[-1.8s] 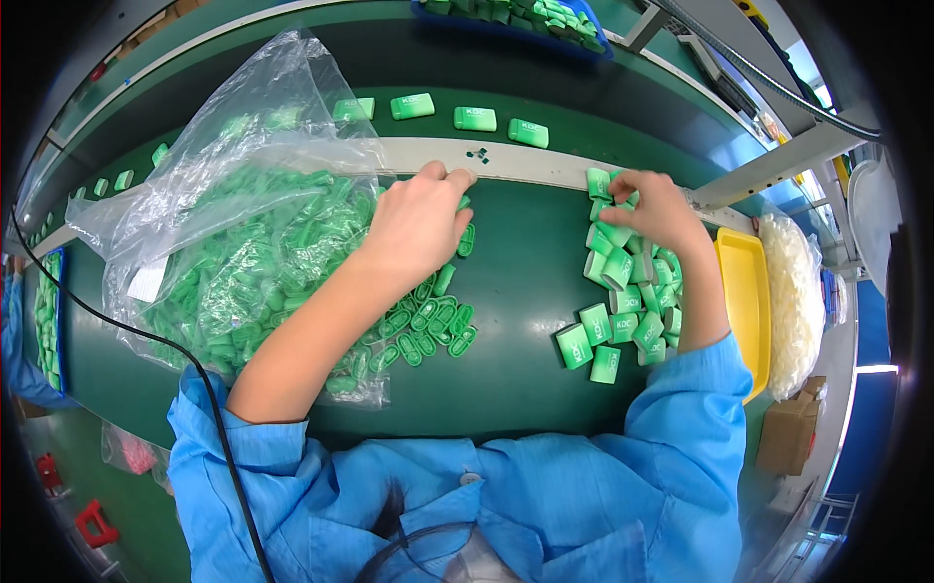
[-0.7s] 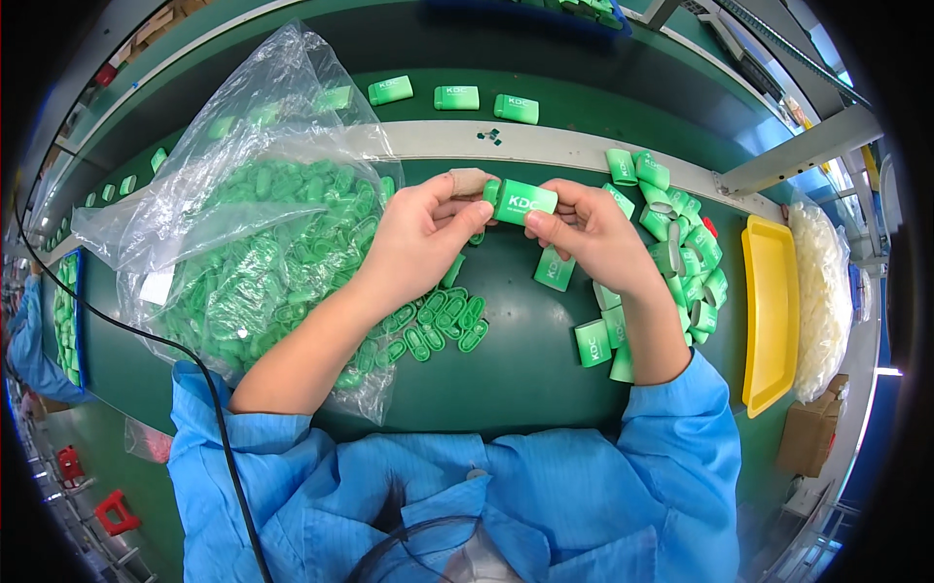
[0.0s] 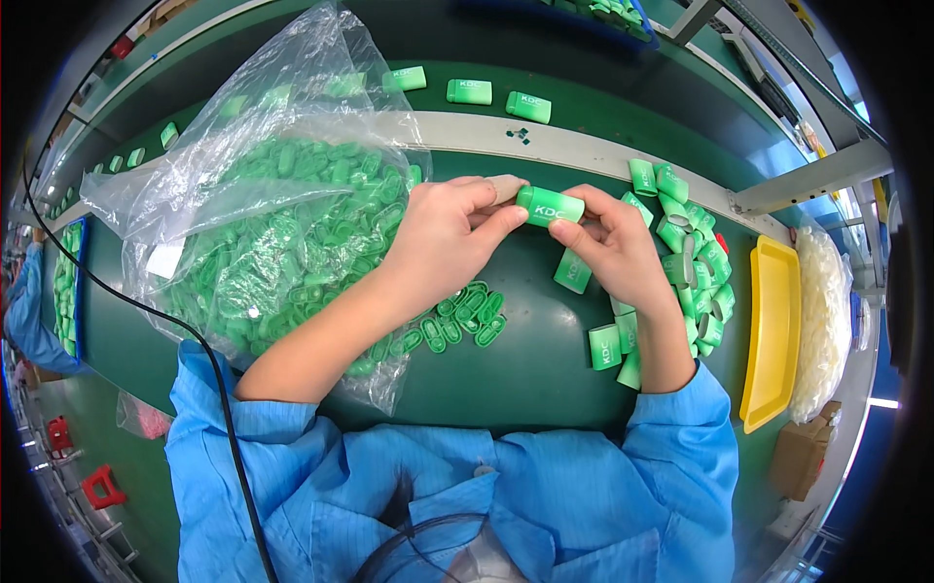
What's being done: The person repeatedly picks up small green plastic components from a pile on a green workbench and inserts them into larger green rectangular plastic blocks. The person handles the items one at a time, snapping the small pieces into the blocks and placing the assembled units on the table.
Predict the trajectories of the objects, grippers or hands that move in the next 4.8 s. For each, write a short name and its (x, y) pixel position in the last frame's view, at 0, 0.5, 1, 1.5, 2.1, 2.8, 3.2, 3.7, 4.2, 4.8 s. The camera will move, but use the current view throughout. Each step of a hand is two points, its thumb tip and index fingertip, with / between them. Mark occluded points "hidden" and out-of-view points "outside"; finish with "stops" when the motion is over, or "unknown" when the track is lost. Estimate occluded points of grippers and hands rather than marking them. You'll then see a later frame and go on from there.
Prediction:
green KDC plastic block: (553, 207) (551, 212) (548, 208) (578, 120) (537, 107) stops
green KDC plastic block: (574, 271) (574, 271) (574, 271) (574, 271) (562, 206) (561, 209) (548, 201) (576, 107) stops
green KDC plastic block: hidden hidden hidden hidden hidden hidden hidden (633, 214) (621, 210) (560, 204)
small green oval cap: hidden hidden hidden hidden hidden hidden hidden (504, 251) (529, 206) (523, 193)
left hand: (515, 215)/(519, 187) (514, 221)/(519, 192) (504, 223)/(516, 170) (492, 248)/(515, 229) (522, 203)/(521, 164) (523, 218)/(524, 178) (513, 224)/(519, 169) (496, 248)/(500, 232) (534, 220)/(535, 203) (520, 206)/(524, 183)
right hand: (552, 227)/(554, 215) (553, 233)/(555, 218) (542, 223)/(554, 212) (592, 123)/(604, 127) (560, 213)/(560, 179) (554, 222)/(560, 192) (548, 211)/(560, 186) (619, 115)/(629, 104) (619, 219)/(630, 194) (553, 212)/(550, 188)

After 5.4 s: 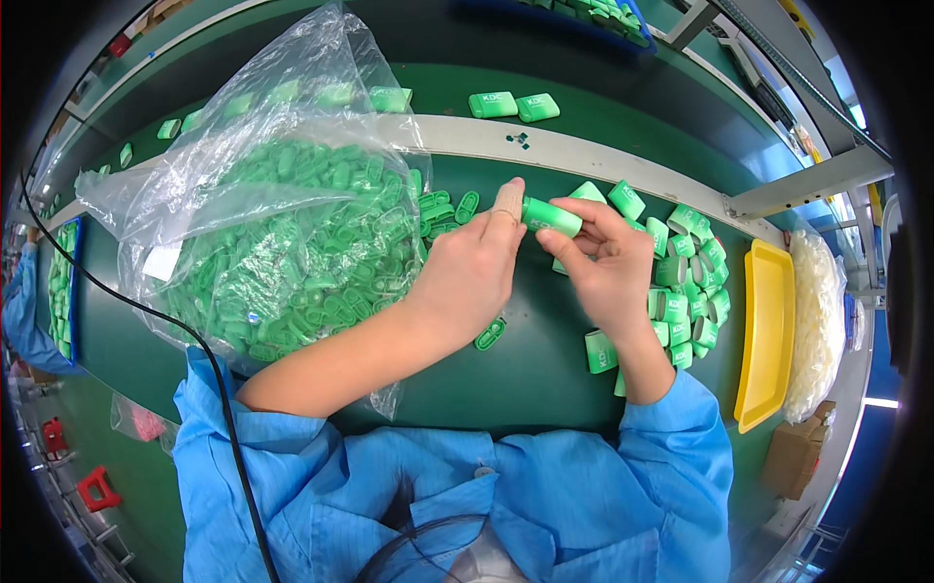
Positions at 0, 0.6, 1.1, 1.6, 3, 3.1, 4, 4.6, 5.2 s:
green KDC plastic block: (553, 219) (592, 119) (478, 96) stops
green KDC plastic block: (560, 265) (560, 265) (578, 261) (582, 265) (556, 217) (556, 218) (564, 220) (555, 228) (566, 119)
left hand: (515, 230)/(521, 177) (475, 216)/(472, 199) (466, 239)/(476, 226) (451, 205)/(462, 193) (520, 238)/(521, 201) (521, 233)/(524, 197) (524, 224)/(530, 197) (516, 243)/(517, 193) (494, 184)/(476, 169)
right hand: (544, 232)/(553, 204) (605, 115)/(615, 106) (566, 263)/(585, 239) (563, 267)/(577, 233) (552, 236)/(557, 206) (550, 237)/(554, 210) (556, 233)/(557, 206) (548, 243)/(555, 215) (568, 116)/(570, 110)

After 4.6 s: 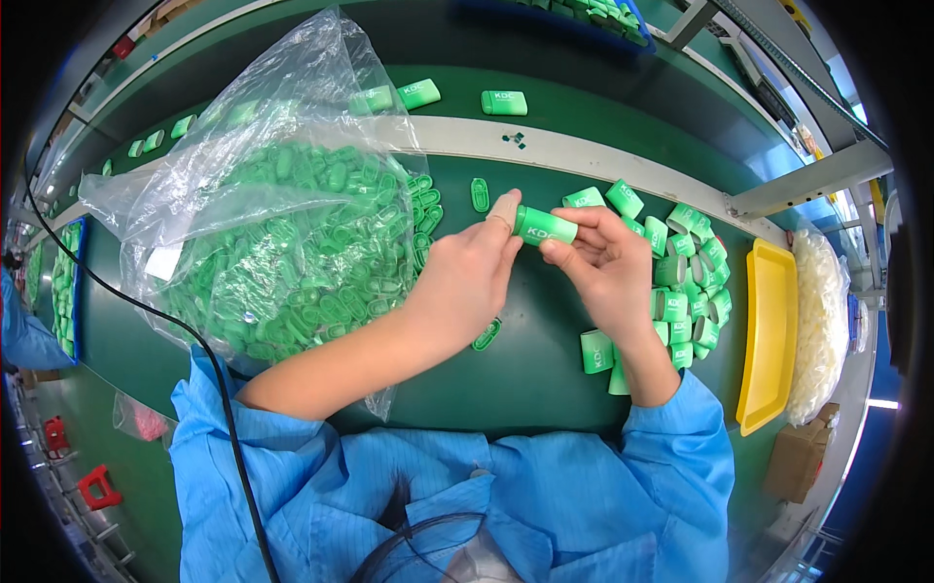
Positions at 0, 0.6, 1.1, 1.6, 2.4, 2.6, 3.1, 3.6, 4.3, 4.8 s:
green KDC plastic block: (546, 227) (562, 120) (437, 106) stops
green KDC plastic block: (584, 200) (584, 200) (581, 210) (545, 216) (532, 218) (532, 220) (537, 225) (530, 235) (449, 94) (449, 94)
green KDC plastic block: hidden hidden hidden hidden hidden hidden (622, 202) (622, 202) (622, 202) (553, 213)
small green oval cap: (479, 194) (488, 204) (535, 208) (533, 205) (529, 200) (522, 204) (507, 213) hidden hidden hidden
small green oval cap: hidden hidden hidden hidden hidden hidden hidden hidden (482, 279) (514, 218)
left hand: (513, 244)/(514, 194) (492, 185)/(474, 171) (520, 222)/(536, 200) (523, 235)/(530, 235) (528, 222)/(527, 193) (515, 221)/(520, 198) (500, 231)/(507, 206) (499, 238)/(508, 192) (474, 285)/(466, 265) (516, 228)/(519, 210)
right hand: (545, 244)/(552, 216) (567, 117)/(570, 111) (599, 214)/(623, 207) (566, 221)/(568, 192) (560, 216)/(556, 190) (552, 222)/(548, 194) (536, 236)/(533, 208) (532, 241)/(537, 211) (583, 133)/(591, 118) (544, 225)/(546, 201)

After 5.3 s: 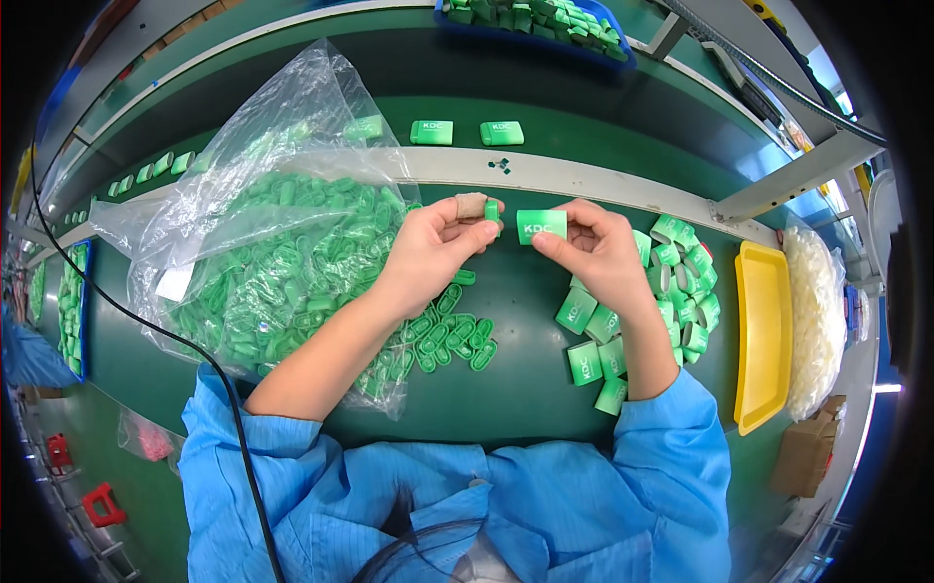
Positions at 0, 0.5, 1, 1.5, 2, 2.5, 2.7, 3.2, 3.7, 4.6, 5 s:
green KDC plastic block: (541, 226) (527, 235) (511, 241) (536, 129) (476, 124) stops
green KDC plastic block: hidden hidden hidden (588, 273) (587, 271) (536, 232) (542, 223) (536, 244) (538, 242) (542, 132) (531, 133)
small green oval cap: hidden hidden hidden (468, 274) (505, 256) (502, 243) (500, 224) (506, 231) (512, 235) hidden hidden
left hand: (492, 229)/(500, 210) (499, 242)/(501, 212) (491, 247)/(503, 199) (463, 280)/(466, 254) (513, 272)/(511, 240) (507, 256)/(506, 233) (501, 237)/(501, 220) (502, 250)/(503, 229) (510, 253)/(510, 220) (429, 210)/(432, 176) (417, 213)/(417, 197)
right hand: (534, 241)/(539, 229) (524, 246)/(519, 228) (517, 244)/(521, 227) (545, 127)/(552, 139) (580, 273)/(595, 255) (518, 245)/(531, 225) (528, 238)/(539, 215) (529, 254)/(522, 239) (534, 254)/(533, 234) (549, 134)/(556, 125) (587, 401)/(590, 343)

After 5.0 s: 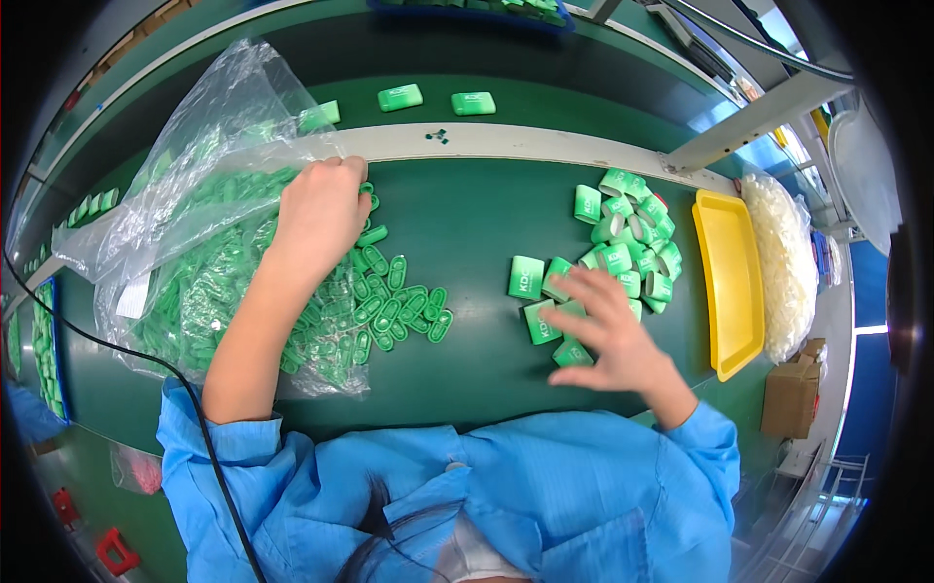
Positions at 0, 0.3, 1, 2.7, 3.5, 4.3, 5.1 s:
green KDC plastic block: (525, 277) (504, 209) (496, 159) (438, 158) (491, 98) (416, 92) (416, 92)
green KDC plastic block: (541, 321) (507, 251) (483, 201) (483, 201) (483, 201) (464, 161) (461, 167)
green KDC plastic block: (572, 354) (526, 283) (500, 243) stops
green KDC plastic block: (559, 278) (538, 204) hidden hidden (521, 170) stops
small green oval cap: hidden (408, 173) (396, 148) (429, 168) hidden hidden hidden
small green oval cap: hidden hidden hidden hidden hidden (448, 187) (434, 168)
left hand: (358, 193)/(357, 178) (413, 185)/(421, 161) (400, 149)/(406, 134) (426, 183)/(425, 152) (369, 185)/(376, 174) (439, 181)/(439, 176) (434, 181)/(435, 165)
right hand: (551, 362)/(545, 302) (492, 286)/(493, 239) (492, 173)/(506, 150) (457, 183)/(454, 159) (509, 94)/(521, 87) (459, 167)/(461, 153) (463, 181)/(458, 161)

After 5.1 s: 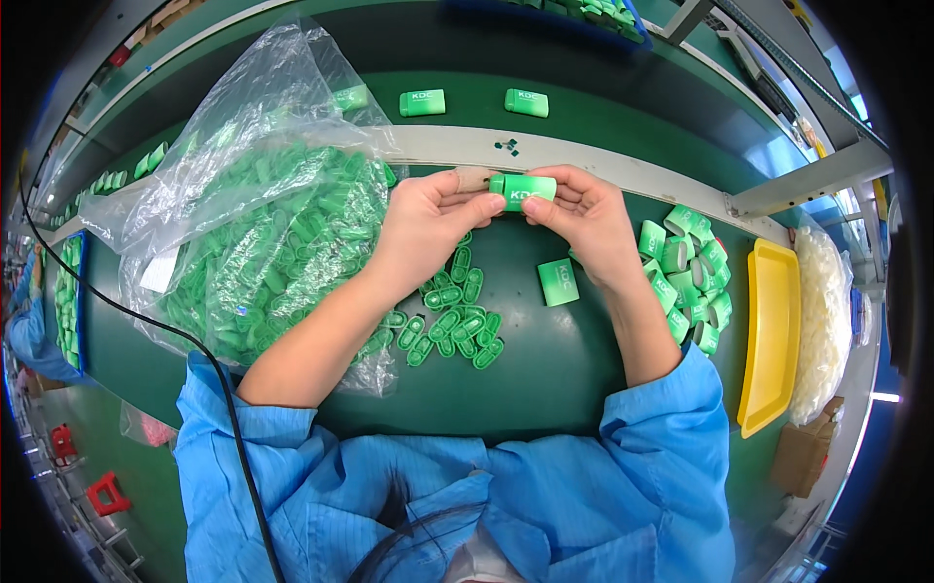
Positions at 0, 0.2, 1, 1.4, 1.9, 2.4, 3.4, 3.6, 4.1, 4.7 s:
green KDC plastic block: (530, 192) (530, 199) (518, 178) (573, 112) (508, 109) stops
green KDC plastic block: (589, 246) (589, 246) (589, 246) (589, 246) (554, 249) (539, 200) (519, 206) (527, 198) (528, 195) (575, 112)
small green oval cap: hidden hidden hidden (461, 239) (499, 219) (488, 191) (489, 200) hidden hidden hidden
left hand: (495, 200)/(497, 180) (501, 207)/(499, 183) (482, 201)/(482, 152) (447, 245)/(450, 226) (499, 233)/(500, 202) (492, 192)/(496, 177) (487, 223)/(487, 179) (490, 217)/(493, 160) (481, 218)/(492, 174) (457, 258)/(484, 240)
right hand: (526, 204)/(523, 179) (528, 209)/(525, 183) (520, 184)/(527, 161) (589, 113)/(600, 100) (544, 260)/(559, 231) (535, 218)/(540, 198) (513, 218)/(516, 201) (516, 211)/(522, 192) (527, 196)/(520, 195) (595, 161)/(607, 134)

